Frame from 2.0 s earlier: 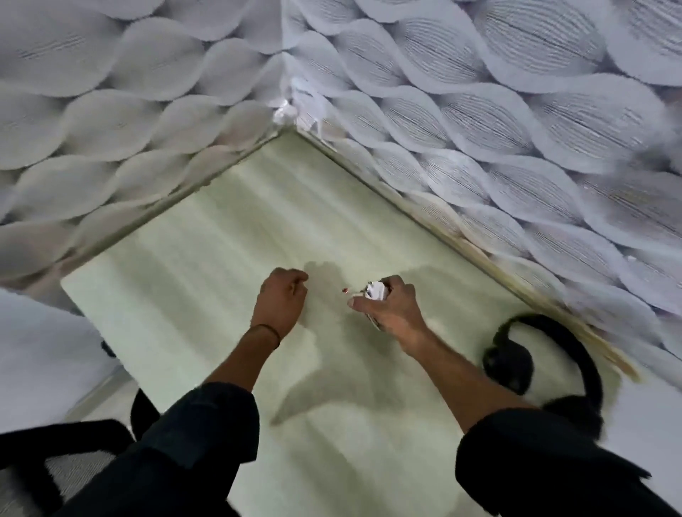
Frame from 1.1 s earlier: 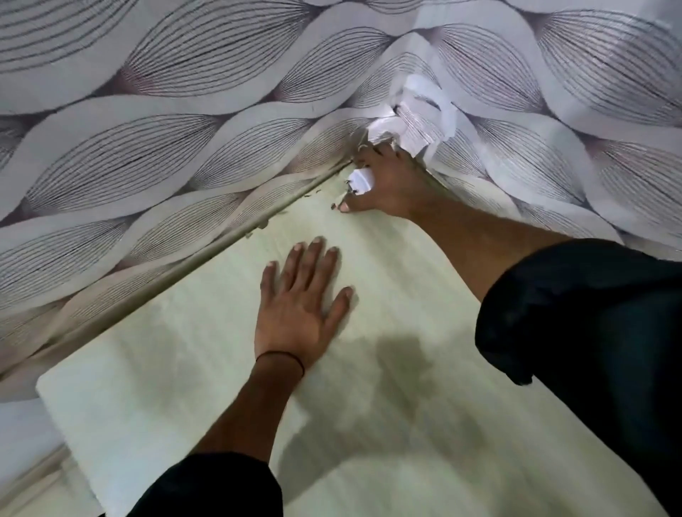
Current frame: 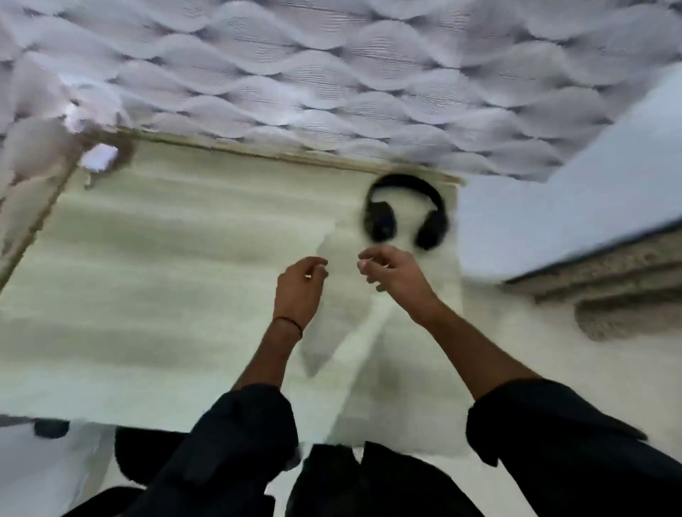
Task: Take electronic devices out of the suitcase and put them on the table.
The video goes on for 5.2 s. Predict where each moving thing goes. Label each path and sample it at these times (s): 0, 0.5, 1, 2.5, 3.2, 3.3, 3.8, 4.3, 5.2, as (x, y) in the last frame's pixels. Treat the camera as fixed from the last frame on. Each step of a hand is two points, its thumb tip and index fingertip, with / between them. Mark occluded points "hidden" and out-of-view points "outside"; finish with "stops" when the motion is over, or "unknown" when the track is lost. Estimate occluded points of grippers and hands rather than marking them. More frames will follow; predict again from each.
left hand: (320, 270)/(328, 267) outside outside outside/(656, 512) outside outside outside outside outside
right hand: (361, 267)/(360, 263) outside outside outside outside outside outside outside outside

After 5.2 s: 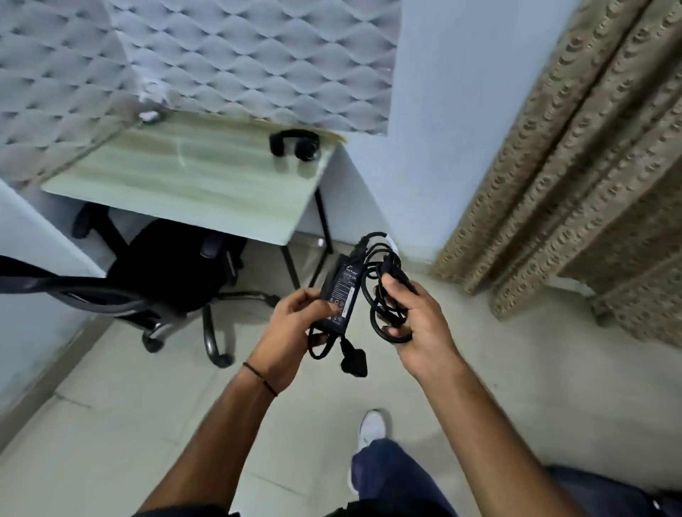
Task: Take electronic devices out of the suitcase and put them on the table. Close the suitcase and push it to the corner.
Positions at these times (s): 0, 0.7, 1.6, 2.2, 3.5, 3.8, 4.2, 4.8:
black laptop power adapter with coiled cable: (363, 292) (221, 134) (211, 119) (217, 122) hidden hidden hidden hidden
left hand: (338, 314)/(334, 302) (198, 139)/(203, 139) (195, 120)/(197, 116) (201, 123)/(203, 119) (452, 262)/(460, 267) (583, 403)/(592, 418) outside outside
right hand: (379, 281)/(385, 280) (232, 136)/(236, 133) (210, 124)/(217, 123) (209, 124)/(224, 126) (469, 294)/(463, 291) (591, 468)/(580, 458) outside outside

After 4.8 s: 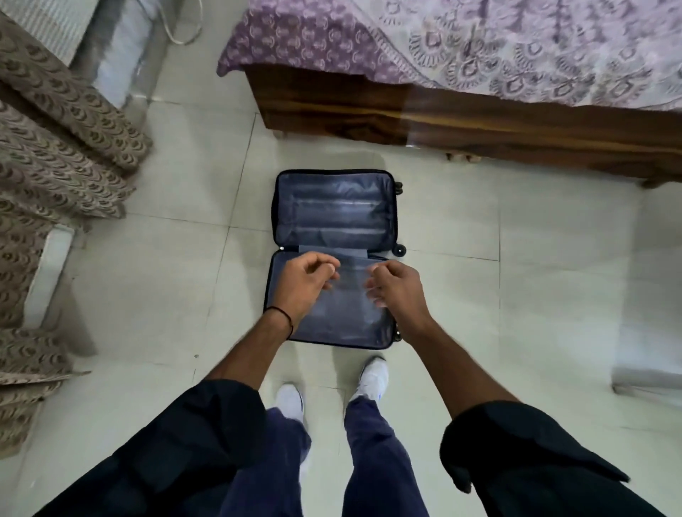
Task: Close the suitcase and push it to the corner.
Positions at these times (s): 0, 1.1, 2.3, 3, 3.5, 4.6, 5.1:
dark hard-shell wheeled suitcase: (334, 254) (330, 247) (341, 217) (339, 238) (336, 262) (319, 231) (314, 232)
left hand: (328, 268)/(338, 269) (338, 238)/(335, 219) (329, 185)/(322, 168) (321, 205)/(329, 196) (311, 255)/(313, 249) (302, 254)/(301, 249) (299, 251)/(300, 248)
right hand: (375, 270)/(367, 278) (334, 185)/(334, 166) (344, 156)/(340, 157) (343, 217)/(341, 211) (335, 272)/(330, 267) (358, 280)/(356, 268) (374, 276)/(369, 275)

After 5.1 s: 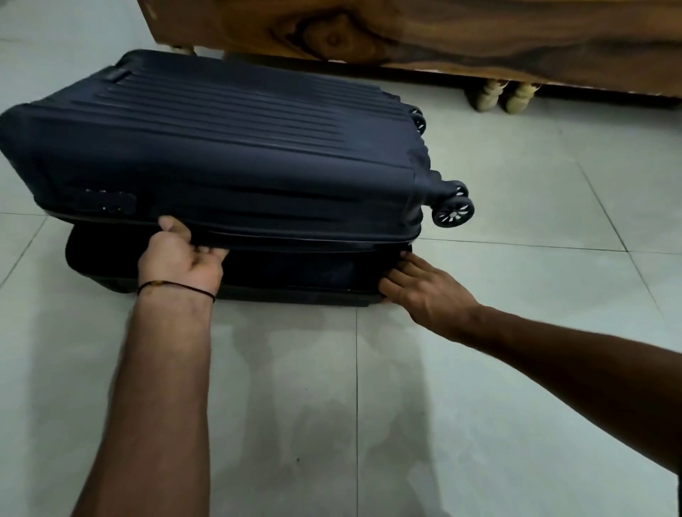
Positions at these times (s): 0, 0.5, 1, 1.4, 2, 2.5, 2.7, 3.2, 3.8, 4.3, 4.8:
dark hard-shell wheeled suitcase: (234, 176) (243, 167) (259, 187) (266, 186) (275, 186) (311, 175) (338, 167) (332, 169) (366, 184) (390, 174) (391, 178)
left hand: (187, 219)/(185, 205) (197, 152)/(206, 141) (239, 274)/(240, 261) (248, 267)/(260, 266) (134, 294)/(124, 282) (269, 313)/(264, 297) (325, 304)/(337, 287) (287, 258)/(293, 245) (362, 295)/(369, 291) (417, 288)/(430, 282) (363, 306)/(380, 304)
right hand: (399, 288)/(386, 286) (410, 267)/(399, 269) (404, 268)/(396, 254) (364, 260)/(375, 260) (324, 277)/(306, 259) (425, 252)/(404, 235) (430, 250)/(409, 234) (427, 193)/(408, 209) (480, 221)/(469, 231) (398, 278)/(388, 255) (361, 282)/(379, 290)

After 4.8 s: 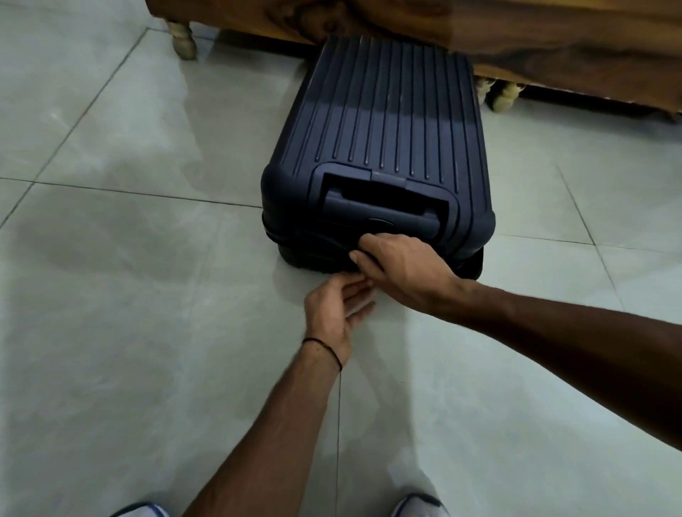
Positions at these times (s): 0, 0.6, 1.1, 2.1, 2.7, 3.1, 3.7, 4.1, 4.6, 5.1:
dark hard-shell wheeled suitcase: (382, 155) (431, 188) (440, 188) (433, 185) (368, 172) (356, 165) (310, 156) (308, 160) (298, 162) (281, 154)
left hand: (350, 278)/(366, 276) (351, 270)/(347, 254) (385, 325)/(392, 304) (385, 310)/(389, 313) (299, 281)/(309, 275) (280, 273)/(286, 264) (271, 281)/(283, 271) (270, 272)/(276, 267) (232, 265)/(240, 259) (165, 239)/(178, 244)
right hand: (349, 252)/(366, 260) (424, 322)/(442, 318) (468, 291)/(520, 304) (452, 288)/(500, 299) (330, 272)/(347, 272) (354, 267)/(353, 262) (239, 234)/(229, 224) (400, 164)/(398, 195) (354, 162)/(358, 190) (281, 125)/(288, 164)

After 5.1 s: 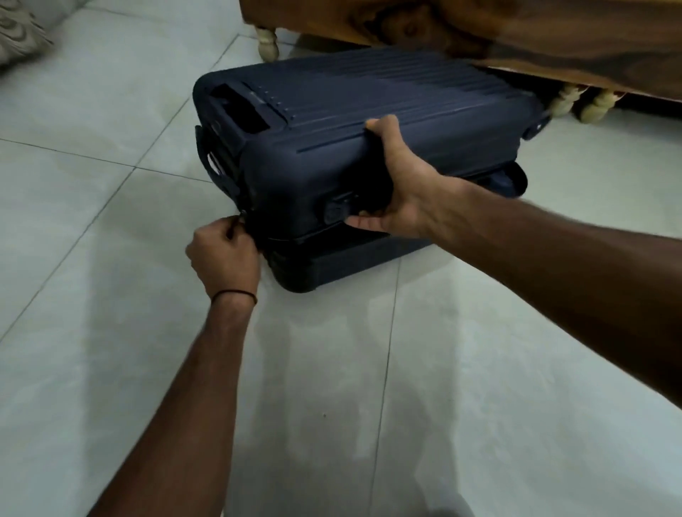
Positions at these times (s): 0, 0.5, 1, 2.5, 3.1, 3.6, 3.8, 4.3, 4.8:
dark hard-shell wheeled suitcase: (357, 155) (309, 142) (305, 144) (263, 154) (220, 138) (192, 150) (190, 143) (196, 146) (182, 152)
left hand: (242, 227)/(251, 233) (206, 246)/(226, 254) (211, 249)/(229, 248) (259, 236)/(276, 244) (261, 252)/(273, 255) (253, 284)/(268, 284) (247, 280)/(264, 286) (276, 263)/(287, 276) (299, 282)/(310, 286)
right hand: (362, 127)/(362, 166) (238, 132)/(244, 171) (389, 151)/(379, 183) (399, 233)/(434, 209) (302, 208)/(350, 199) (233, 233)/(279, 237) (244, 219)/(293, 227) (256, 205)/(302, 202) (225, 227)/(274, 240)

